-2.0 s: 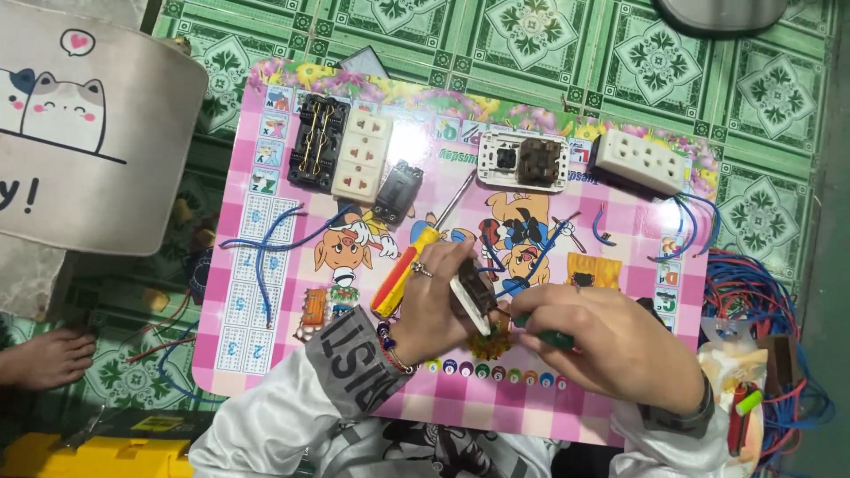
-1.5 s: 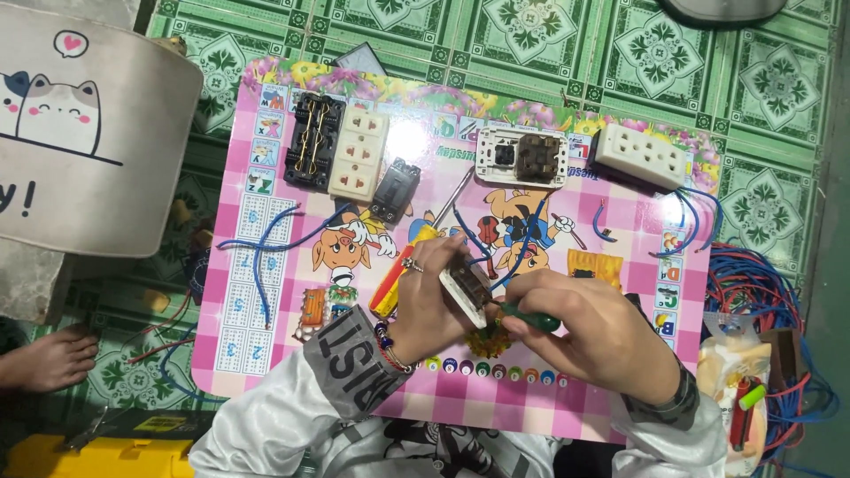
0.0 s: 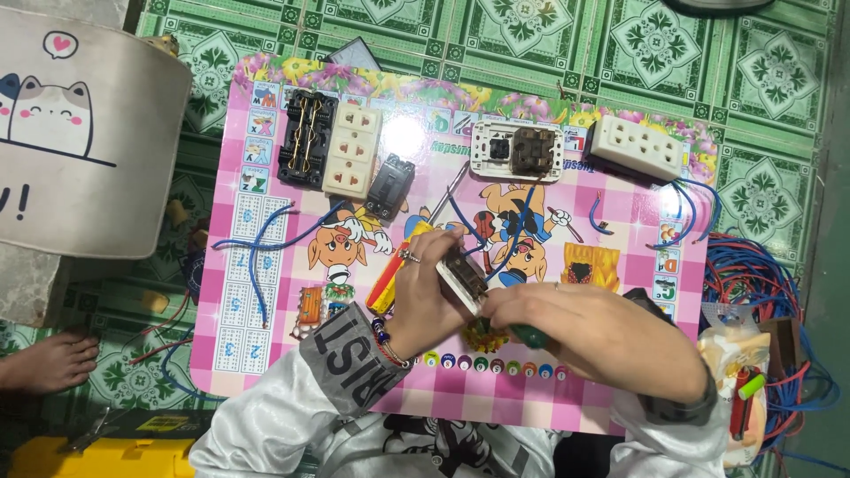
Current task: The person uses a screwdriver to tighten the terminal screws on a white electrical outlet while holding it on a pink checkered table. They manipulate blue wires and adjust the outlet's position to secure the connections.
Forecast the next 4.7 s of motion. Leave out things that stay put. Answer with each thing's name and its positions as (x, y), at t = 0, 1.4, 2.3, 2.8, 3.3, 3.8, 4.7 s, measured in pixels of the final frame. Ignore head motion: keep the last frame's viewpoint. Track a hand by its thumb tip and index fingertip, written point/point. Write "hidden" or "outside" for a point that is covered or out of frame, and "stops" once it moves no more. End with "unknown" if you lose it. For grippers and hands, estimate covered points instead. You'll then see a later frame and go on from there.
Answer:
white electrical outlet with blue wires attached: (462, 281) (463, 279) (464, 274) (454, 293) (462, 310) (463, 305) (484, 303)
green-handled screwdriver: (515, 329) hidden (503, 314) (610, 324) (552, 333) (513, 336) (541, 335)
left hand: (492, 291)/(455, 233) (496, 291)/(454, 228) (488, 282)/(453, 225) (493, 295)/(447, 244) (498, 328)/(431, 259) (495, 310)/(425, 259) (512, 327)/(486, 262)
right hand: (534, 329)/(497, 323) (511, 322)/(494, 291) (500, 322)/(500, 314) (624, 354)/(642, 326) (551, 349)/(562, 328) (531, 354)/(520, 356) (528, 339)/(533, 321)

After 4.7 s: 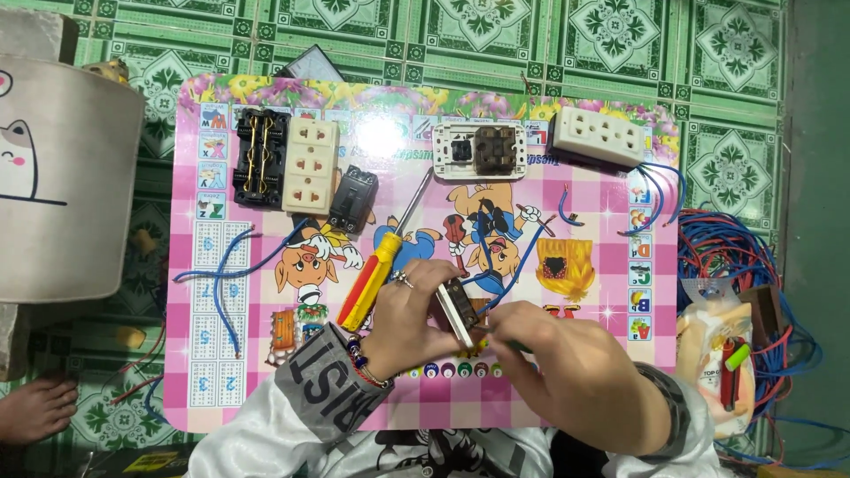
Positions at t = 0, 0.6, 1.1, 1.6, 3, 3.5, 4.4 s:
white electrical outlet with blue wires attached: (458, 312) (455, 300) stops
green-handled screwdriver: (513, 344) (507, 327) (497, 322) (486, 317) (494, 322) (507, 346) (492, 339)
left hand: (489, 332)/(456, 270) (477, 321)/(451, 246) (471, 321)/(454, 238) (481, 338)/(454, 238) (465, 319)/(453, 242) (475, 316)/(453, 242) (468, 315)/(456, 242)
right hand: (500, 348)/(503, 330) (494, 330)/(496, 312) (485, 330)/(485, 323) (459, 332)/(493, 300) (479, 326)/(495, 315) (515, 355)/(495, 336) (472, 357)/(502, 330)

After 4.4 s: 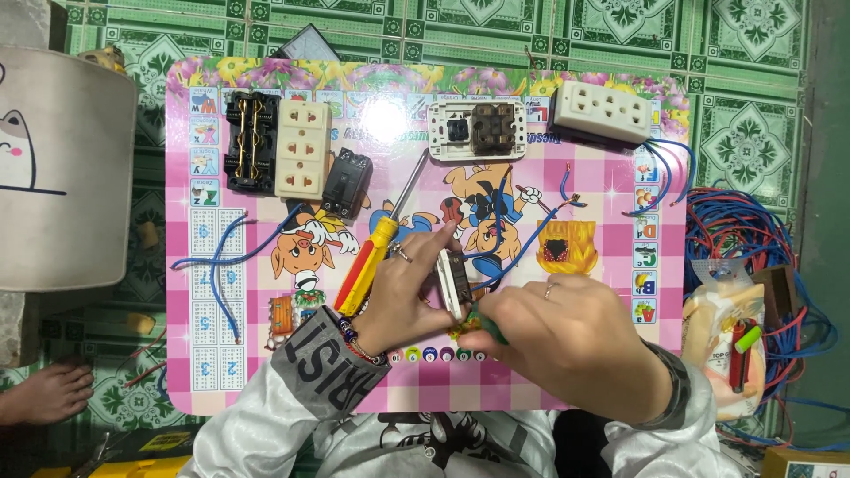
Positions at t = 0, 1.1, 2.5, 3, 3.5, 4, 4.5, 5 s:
green-handled screwdriver: (487, 324) (483, 296) (497, 304) (490, 307) (505, 328) (509, 316) (500, 305) (491, 314)
left hand: (467, 299)/(452, 225) (470, 292)/(435, 227) (472, 293)/(434, 235) (469, 291)/(438, 233) (461, 311)/(469, 234) (468, 305)/(454, 225) stops
right hand: (466, 343)/(498, 315) (461, 299)/(488, 294) (480, 309)/(491, 300) (477, 308)/(489, 305) (489, 340)/(499, 324) (491, 327)/(503, 314) (480, 315)/(491, 302) (474, 317)/(489, 310)

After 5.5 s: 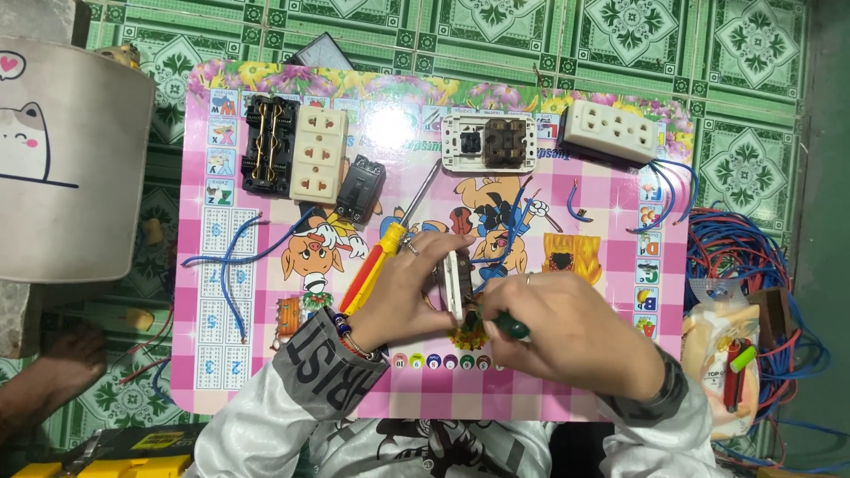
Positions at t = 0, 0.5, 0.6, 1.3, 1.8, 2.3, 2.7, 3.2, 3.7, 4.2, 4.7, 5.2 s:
green-handled screwdriver: (502, 320) (506, 336) (500, 326) (507, 326) (569, 326) (516, 312) (517, 298) (507, 308) (503, 310) (533, 308) (565, 289) (559, 288)
left hand: (476, 319)/(471, 241) (475, 317)/(471, 240) (475, 318)/(471, 240) (458, 317)/(474, 238) (475, 304)/(462, 234) (471, 301)/(456, 232) (474, 300)/(456, 232) (478, 301)/(456, 232) (468, 317)/(481, 240) (466, 324)/(477, 242) stops
right hand: (483, 331)/(493, 313) (493, 346)/(493, 329) (482, 331)/(487, 325) (499, 329)/(499, 308) (584, 331)/(571, 319) (512, 322)/(509, 312) (514, 301)/(516, 294) (479, 329)/(514, 302) (487, 307)/(489, 290) (510, 316)/(511, 301) (596, 280)/(590, 284) (599, 277)/(590, 280)

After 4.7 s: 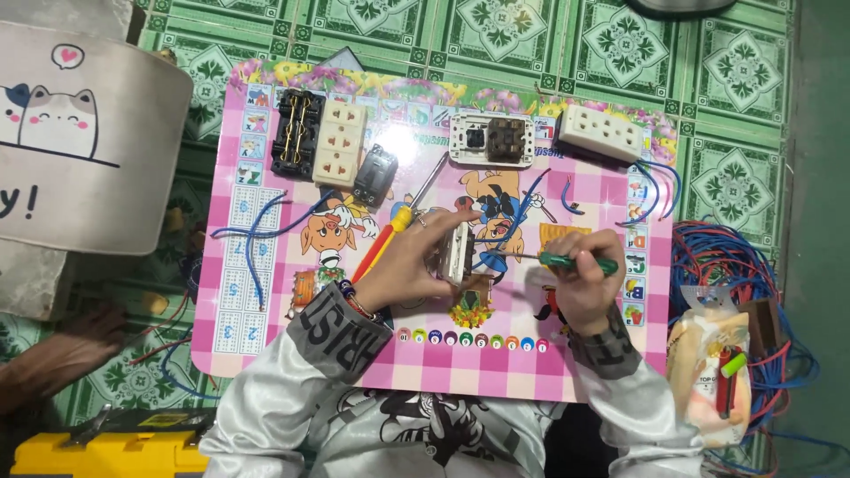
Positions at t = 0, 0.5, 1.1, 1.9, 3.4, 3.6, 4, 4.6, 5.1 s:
green-handled screwdriver: (555, 260) (550, 259) (549, 255) (530, 256) (508, 256) (507, 254) (503, 254) (503, 258) (494, 262)
left hand: (469, 295)/(481, 211) (468, 293)/(478, 214) (473, 288)/(479, 207) (475, 279)/(463, 203) (472, 276)/(467, 201) (473, 276)/(467, 200) (470, 276)/(466, 199) (465, 277)/(470, 203) (462, 282)/(478, 211)
right hand: (583, 251)/(578, 256) (585, 247)/(578, 253) (584, 243)/(579, 249) (520, 244)/(523, 250) (493, 249)/(501, 253) (490, 246)/(497, 252) (485, 263)/(510, 234) (490, 258)/(517, 240) (488, 266)/(507, 272)

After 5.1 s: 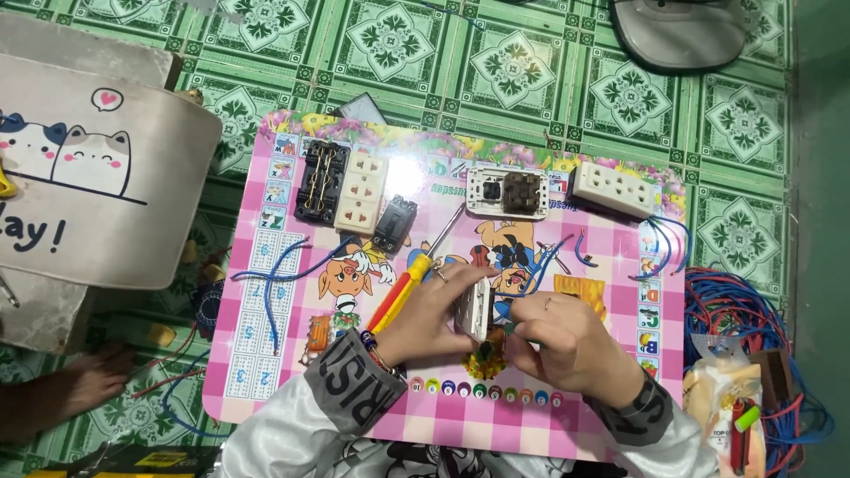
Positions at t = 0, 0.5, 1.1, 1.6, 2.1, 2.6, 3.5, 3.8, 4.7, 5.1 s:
green-handled screwdriver: (515, 328) (518, 331) (523, 328) (524, 327) (522, 330) (535, 342) (528, 322) (537, 323) (524, 329) (524, 340)
left hand: (480, 341)/(498, 272) (483, 340)/(494, 268) (482, 333)/(485, 262) stops
right hand: (509, 331)/(528, 338) (507, 327)/(526, 331) (516, 321)/(537, 334) (513, 318)/(538, 338) (511, 325)/(533, 323) (538, 332)/(545, 344) (525, 331)/(545, 311) (522, 327)/(544, 311) (511, 334)/(523, 320) (513, 345)/(522, 332)

